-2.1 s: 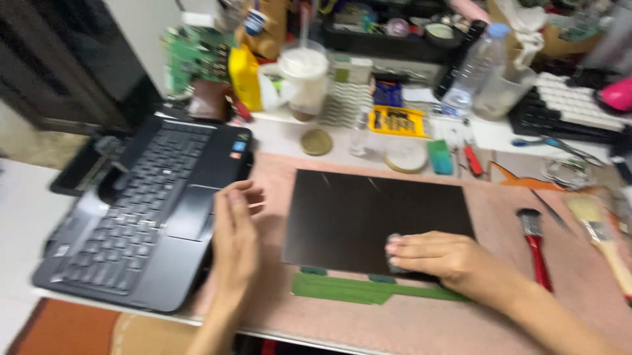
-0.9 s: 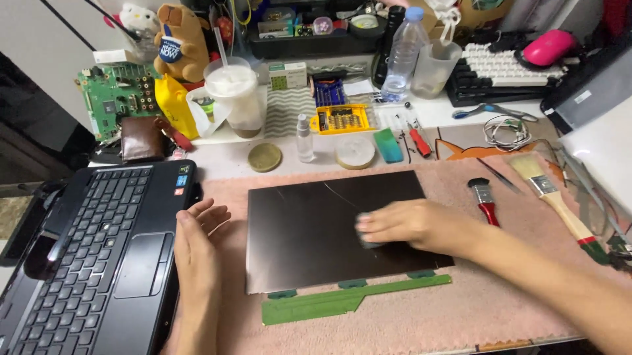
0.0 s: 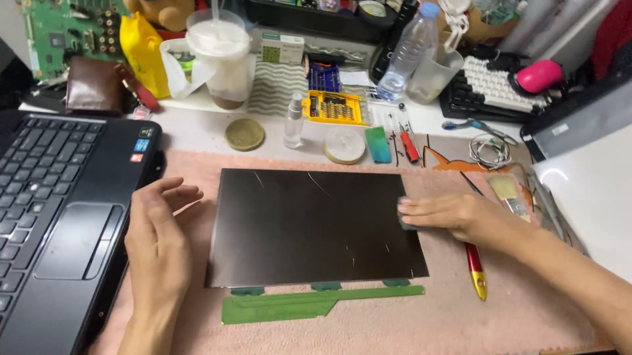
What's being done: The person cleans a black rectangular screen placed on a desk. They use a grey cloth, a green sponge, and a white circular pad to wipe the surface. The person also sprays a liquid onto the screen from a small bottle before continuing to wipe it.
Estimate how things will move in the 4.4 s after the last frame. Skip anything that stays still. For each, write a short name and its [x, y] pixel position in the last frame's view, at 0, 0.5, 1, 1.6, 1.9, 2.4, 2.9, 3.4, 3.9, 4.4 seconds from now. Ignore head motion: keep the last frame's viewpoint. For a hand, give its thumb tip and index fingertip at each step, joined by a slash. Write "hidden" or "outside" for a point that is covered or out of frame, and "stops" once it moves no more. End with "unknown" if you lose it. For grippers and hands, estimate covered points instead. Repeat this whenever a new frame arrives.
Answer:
grey cloth: [405, 216] [269, 202] [350, 197] [300, 190] [231, 192] [387, 188] [442, 146] [433, 147] stops
left hand: [150, 194]/[180, 184] [156, 192]/[184, 181] [176, 198]/[194, 186] [187, 199]/[202, 183] [177, 200]/[194, 183] [163, 202]/[179, 190] [179, 199]/[195, 192] [257, 201]/[260, 193] outside/[587, 351] outside
right hand: [438, 222]/[404, 222] [319, 201]/[266, 208] [395, 204]/[346, 201] [341, 191]/[295, 192] [264, 195]/[222, 190] [412, 197]/[376, 185] [444, 156]/[435, 142] [434, 166]/[423, 147] [375, 136]/[383, 133] [371, 138]/[378, 123]

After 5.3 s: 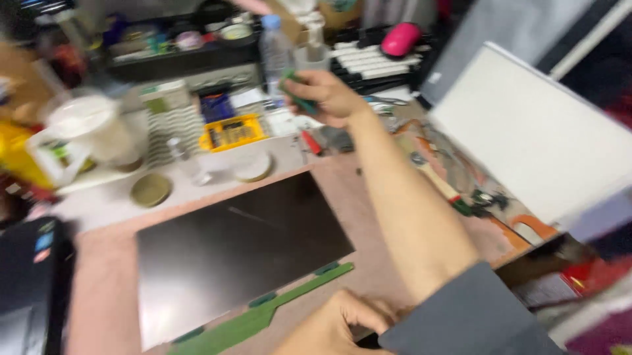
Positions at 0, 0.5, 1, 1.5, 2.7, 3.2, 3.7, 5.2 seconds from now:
green and teal sponge: [299, 94] [233, 169] [171, 218] [145, 217] hidden [133, 279] [134, 230] [146, 345]
right hand: [287, 87]/[283, 87] [223, 180]/[229, 176] [153, 221]/[164, 216] [152, 224]/[153, 218] [145, 263]/[145, 266] [142, 275]/[160, 272] [143, 232]/[142, 232] [140, 349]/[158, 335]

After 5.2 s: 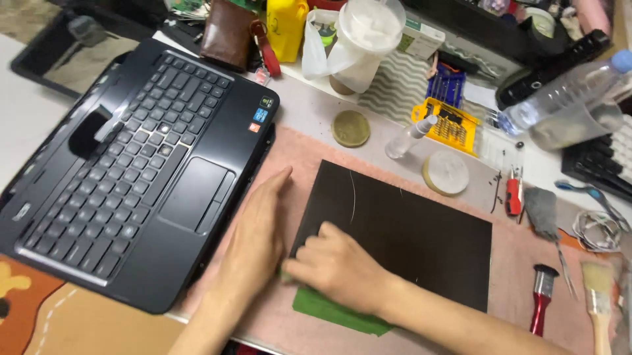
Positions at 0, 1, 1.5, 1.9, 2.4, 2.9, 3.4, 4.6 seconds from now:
green and teal sponge: [287, 275] [335, 199] [344, 195] [351, 191] [348, 221] [348, 221] [355, 229] [330, 168]
left hand: [263, 223]/[285, 173] [317, 160]/[323, 128] [322, 164]/[325, 137] [323, 167]/[325, 139] [323, 167]/[324, 140] [320, 171]/[321, 136] [322, 168]/[321, 134] [321, 188]/[328, 138]
right hand: [281, 274]/[296, 272] [334, 200]/[334, 199] [339, 263]/[342, 276] [356, 197]/[363, 199] [347, 222]/[358, 224] [352, 220]/[354, 218] [359, 229]/[359, 221] [331, 169]/[334, 166]

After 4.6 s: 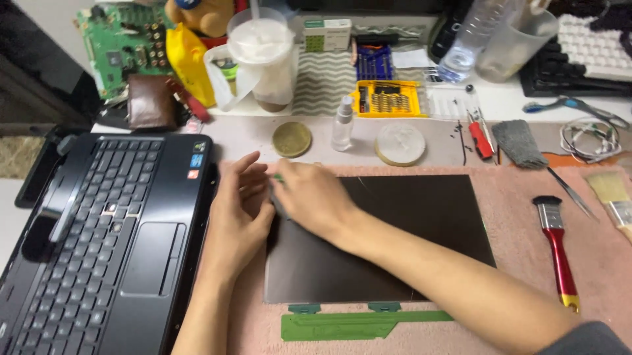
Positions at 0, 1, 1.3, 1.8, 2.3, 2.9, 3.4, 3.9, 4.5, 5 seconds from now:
green and teal sponge: [276, 181] [473, 196] [416, 185] [348, 236] [357, 192] [388, 296] [389, 201] [401, 220] [437, 296] [435, 177]
left hand: [271, 203]/[256, 154] [270, 208]/[256, 164] [269, 225]/[255, 185] [265, 227]/[256, 194] [266, 229]/[260, 199] [272, 230]/[268, 200] [384, 327]/[375, 310] [388, 312]/[378, 298] [418, 326]/[409, 306] [359, 267]/[364, 247]
right hand: [278, 182]/[280, 178] [472, 185]/[473, 179] [416, 184]/[408, 177] [364, 229]/[346, 233] [367, 192]/[356, 188] [417, 285]/[387, 291] [401, 200]/[389, 196] [426, 215]/[399, 217] [457, 289]/[434, 290] [442, 175]/[432, 173]

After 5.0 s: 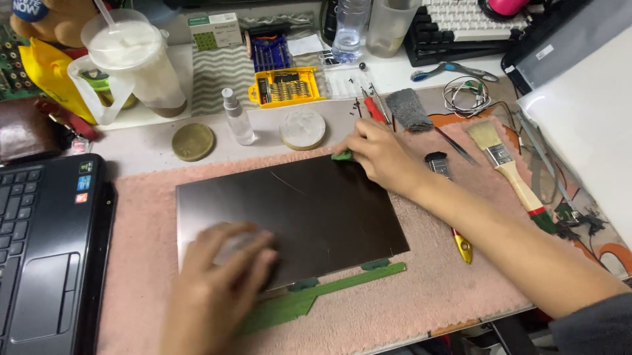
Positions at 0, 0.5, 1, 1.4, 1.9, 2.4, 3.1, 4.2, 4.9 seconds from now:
green and teal sponge: [343, 155] [372, 245] [376, 162] [376, 161] [359, 151] [274, 168] [176, 187] [337, 168] [302, 184]
left hand: [268, 255]/[269, 235] [175, 232]/[156, 205] [177, 237]/[165, 212] [173, 237]/[165, 209] [172, 232]/[165, 206] [159, 234]/[157, 207] [132, 248]/[124, 204] [137, 241]/[133, 212] [131, 247]/[131, 211]
right hand: [349, 152]/[339, 152] [385, 243]/[370, 235] [372, 154]/[375, 154] [376, 151]/[375, 150] [363, 155]/[361, 146] [283, 173]/[285, 174] [204, 195]/[194, 195] [355, 173]/[354, 178] [310, 187]/[317, 189]

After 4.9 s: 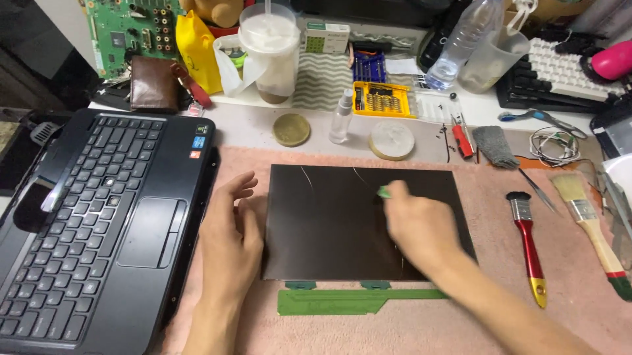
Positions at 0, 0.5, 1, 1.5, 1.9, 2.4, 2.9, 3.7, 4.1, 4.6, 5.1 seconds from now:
green and teal sponge: [384, 193] [359, 193] [334, 193] [463, 213] [369, 212] [394, 215] [419, 218] [407, 237] [285, 236] [283, 220] [367, 228]
left hand: [241, 210]/[251, 178] [240, 205]/[248, 177] [228, 203]/[239, 176] [224, 205]/[239, 177] [220, 204]/[237, 175] [200, 200]/[215, 174] [192, 201]/[208, 175] [192, 202]/[207, 178] [189, 200]/[204, 177] [260, 192]/[258, 181] [359, 208]/[364, 217]
right hand: [392, 197]/[398, 201] [257, 202]/[268, 195] [352, 213]/[345, 199] [466, 213]/[476, 213] [376, 226]/[382, 217] [268, 227]/[266, 204] [423, 235]/[430, 224] [413, 252]/[421, 248] [314, 254]/[302, 239] [283, 206]/[286, 207] [371, 208]/[362, 215]

